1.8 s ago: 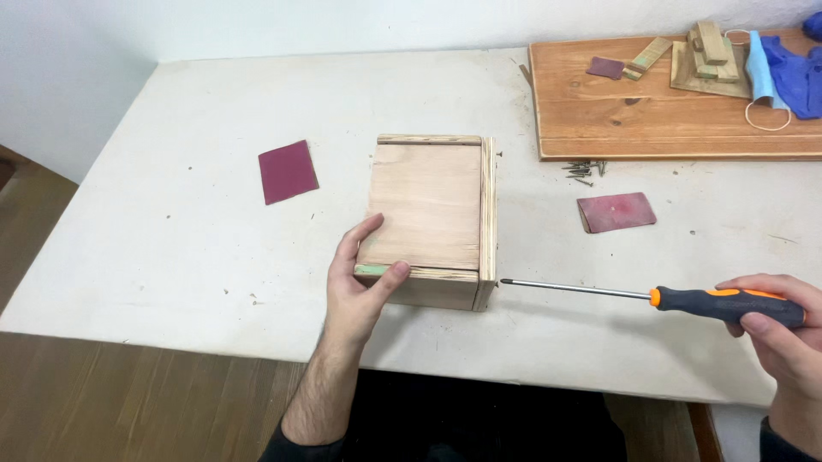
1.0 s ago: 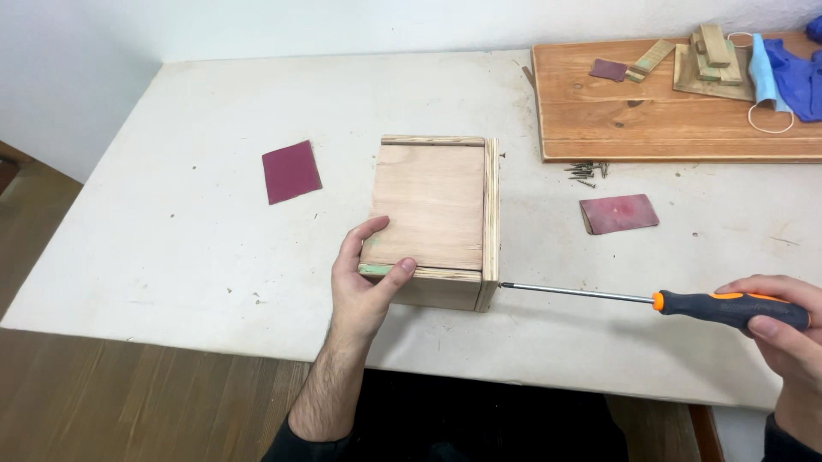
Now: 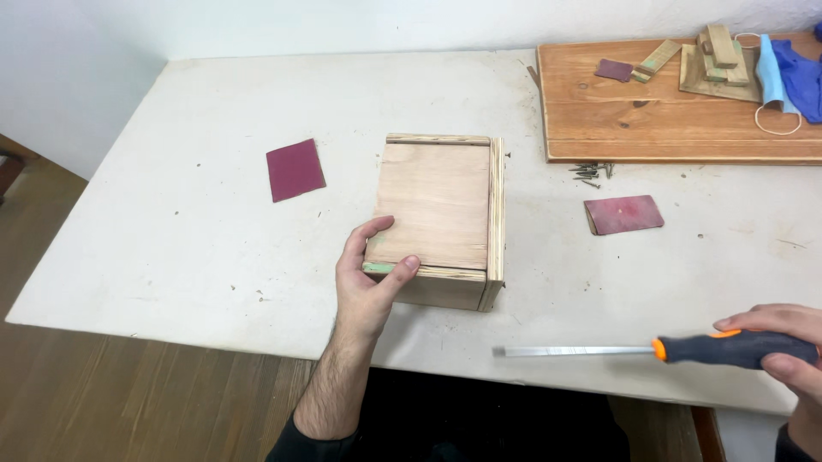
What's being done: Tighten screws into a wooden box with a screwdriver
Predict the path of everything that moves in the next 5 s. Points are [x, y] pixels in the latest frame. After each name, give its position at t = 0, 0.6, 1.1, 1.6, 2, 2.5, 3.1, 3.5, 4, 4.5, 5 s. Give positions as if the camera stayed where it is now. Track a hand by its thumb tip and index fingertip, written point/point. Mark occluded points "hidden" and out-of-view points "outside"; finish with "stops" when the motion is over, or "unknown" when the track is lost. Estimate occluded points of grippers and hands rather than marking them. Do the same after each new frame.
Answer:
black and orange screwdriver: [688, 349] [695, 297] [653, 290] [651, 316] [652, 327] [650, 329] [646, 335] [648, 333] [645, 343] [643, 339] [708, 257]
left hand: [414, 258]/[392, 223] [414, 259]/[392, 223] [394, 246]/[374, 207] [394, 247]/[374, 207] [393, 247]/[374, 208] [393, 247]/[374, 209] [394, 246]/[375, 208] [395, 247]/[376, 209] [397, 245]/[377, 205] [392, 238]/[377, 208] [376, 227]/[368, 184]
right hand: [767, 358]/[722, 327] [767, 311]/[734, 279] [708, 305]/[695, 268] [715, 333]/[700, 319] [699, 366]/[720, 320] [703, 364]/[717, 319] [704, 362]/[695, 341] [691, 367]/[712, 327] [713, 352]/[723, 392] [696, 346]/[664, 347] [754, 278]/[742, 258]

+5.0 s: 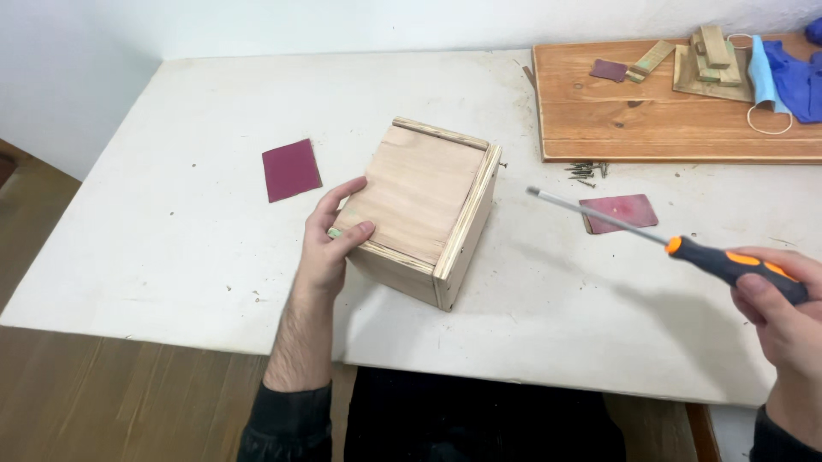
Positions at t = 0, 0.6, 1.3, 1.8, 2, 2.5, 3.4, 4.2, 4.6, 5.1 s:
black and orange screwdriver: [699, 255] [653, 220] [652, 225] [652, 225] [652, 225] [651, 226] [646, 224] [637, 233] stops
left hand: [370, 227]/[362, 183] [435, 113]/[396, 109] [428, 121]/[402, 131] [426, 120]/[402, 127] [429, 121]/[406, 128] stops
right hand: [744, 275]/[732, 256] [679, 238]/[685, 218] [677, 243]/[684, 224] [676, 243]/[685, 224] [674, 243]/[685, 224] [673, 244]/[685, 225] [685, 256]/[703, 228] [675, 277]/[706, 241] stops

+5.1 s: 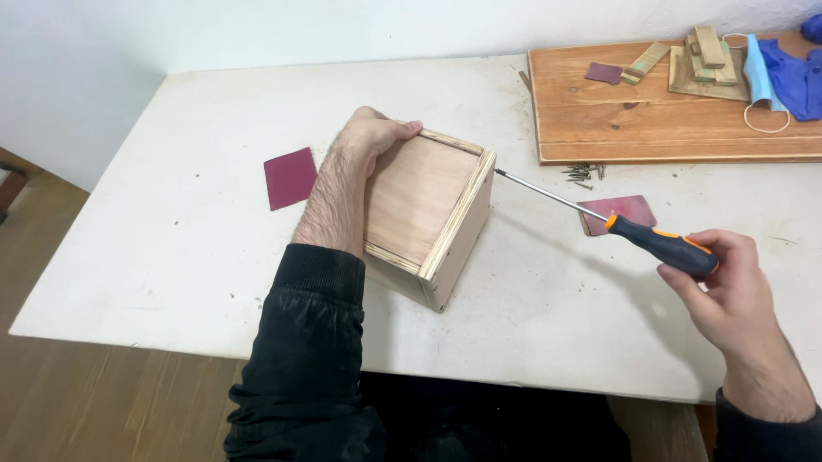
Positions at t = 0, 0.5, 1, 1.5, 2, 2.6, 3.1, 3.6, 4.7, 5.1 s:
plywood box: [421, 216] [421, 215] [420, 215] [420, 215] [420, 216] [420, 215] [420, 216] [419, 215] [417, 215] [406, 221]
black and orange screwdriver: [633, 232] [628, 238] [625, 237] [626, 237] [623, 238] [621, 239] [623, 229] [628, 224] [625, 288] [624, 286]
left hand: [424, 125]/[404, 136] [424, 126]/[408, 138] [422, 125]/[400, 136] [422, 127]/[400, 135] [424, 126]/[406, 139] [423, 125]/[406, 138] [424, 126]/[403, 139] [425, 124]/[410, 138] [350, 221]/[343, 247] [420, 251]/[402, 274]
right hand: [668, 273]/[697, 239] [664, 279]/[687, 246] [659, 280]/[687, 246] [660, 277]/[686, 245] [646, 281]/[681, 229] [621, 271]/[664, 245] [648, 232]/[637, 252] [639, 232]/[642, 246] [645, 305]/[649, 298] [644, 305]/[649, 295]

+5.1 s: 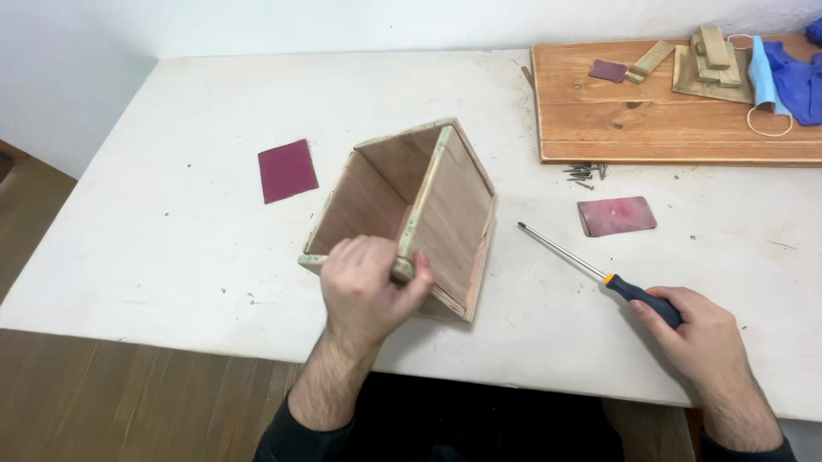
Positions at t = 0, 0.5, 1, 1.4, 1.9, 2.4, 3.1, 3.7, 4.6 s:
plywood box: [405, 218] [423, 224] [420, 223] [398, 240] [406, 248] stops
black and orange screwdriver: [627, 290] [630, 284] [632, 278] stops
left hand: [418, 250]/[399, 273] [533, 293]/[465, 293] [459, 274]/[467, 270] [463, 286]/[481, 265] [477, 228]/[503, 218] [482, 225]/[504, 221] stops
right hand: [642, 307]/[647, 297] [634, 305]/[650, 283] [642, 297]/[656, 274] [614, 289]/[627, 262] [591, 193]/[592, 181] [600, 183]/[594, 188] [520, 251]/[522, 240] [514, 242]/[505, 233] [506, 237]/[511, 240]

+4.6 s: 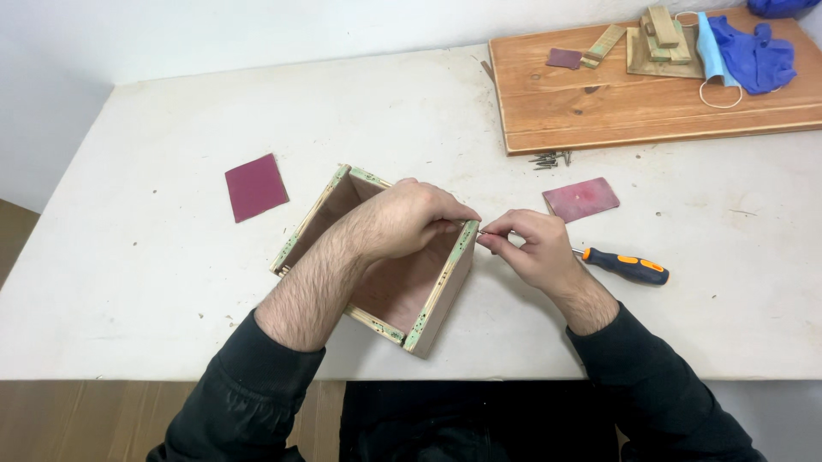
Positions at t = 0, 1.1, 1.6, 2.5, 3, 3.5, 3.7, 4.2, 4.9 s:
black and orange screwdriver: [608, 262] [608, 262] [608, 262] [608, 262] [608, 262] [609, 266] [635, 267] [653, 299] [641, 295]
left hand: [457, 230]/[479, 219] [462, 226]/[473, 222] [462, 229]/[475, 222] [463, 231]/[462, 227] [461, 233]/[462, 229] [456, 234]/[452, 228] [456, 235]/[455, 221] [456, 232]/[443, 220] [455, 228]/[439, 222]
right hand: [480, 235]/[485, 237] [486, 235]/[484, 229] [489, 237]/[487, 234] [488, 231]/[484, 244] [486, 241]/[488, 226] [624, 285]/[631, 265] [655, 290]/[658, 261] [680, 320]/[688, 293] [681, 312]/[678, 289]

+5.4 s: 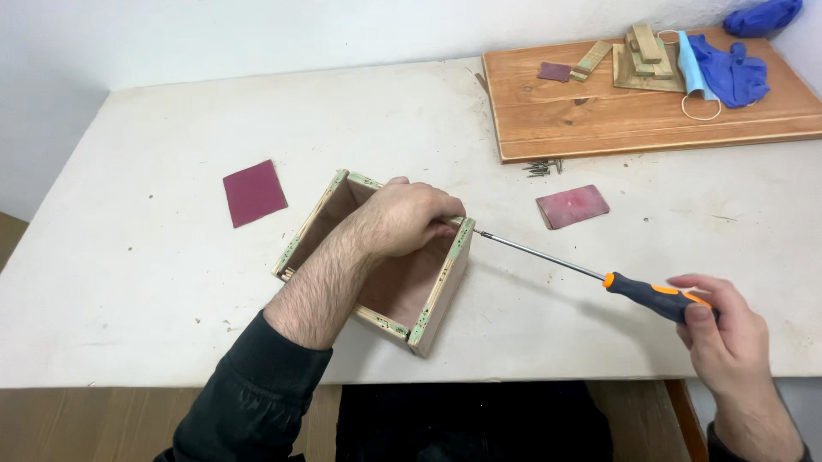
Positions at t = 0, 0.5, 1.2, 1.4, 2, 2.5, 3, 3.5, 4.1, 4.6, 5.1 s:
plywood box: [379, 261] [380, 260] [379, 260] [379, 261] [380, 261] [379, 262] [380, 262] [379, 261] [348, 253] stops
black and orange screwdriver: [632, 289] [635, 285] [626, 289] [629, 282] [628, 286] [626, 288] [623, 288] [623, 281] [578, 249] stops
small metal screw: [479, 232] [479, 231] [476, 231] [478, 231] [477, 233] [477, 233] [476, 232] [474, 231] [436, 214] stops
left hand: [451, 231]/[444, 229] [452, 229]/[460, 226] [451, 230]/[459, 227] [451, 230]/[458, 228] [452, 230]/[462, 226] [450, 230]/[458, 226] [452, 230]/[456, 230] [449, 231]/[457, 225] [416, 216]/[425, 212] stops
right hand: [696, 298]/[675, 286] [698, 306]/[688, 282] [660, 325]/[684, 291] [698, 289]/[673, 284] [663, 320]/[691, 290] [663, 321]/[694, 291] [664, 326]/[688, 288] [660, 319]/[683, 283] [618, 274]/[625, 245] [629, 258]/[616, 260] [623, 274]/[630, 248]

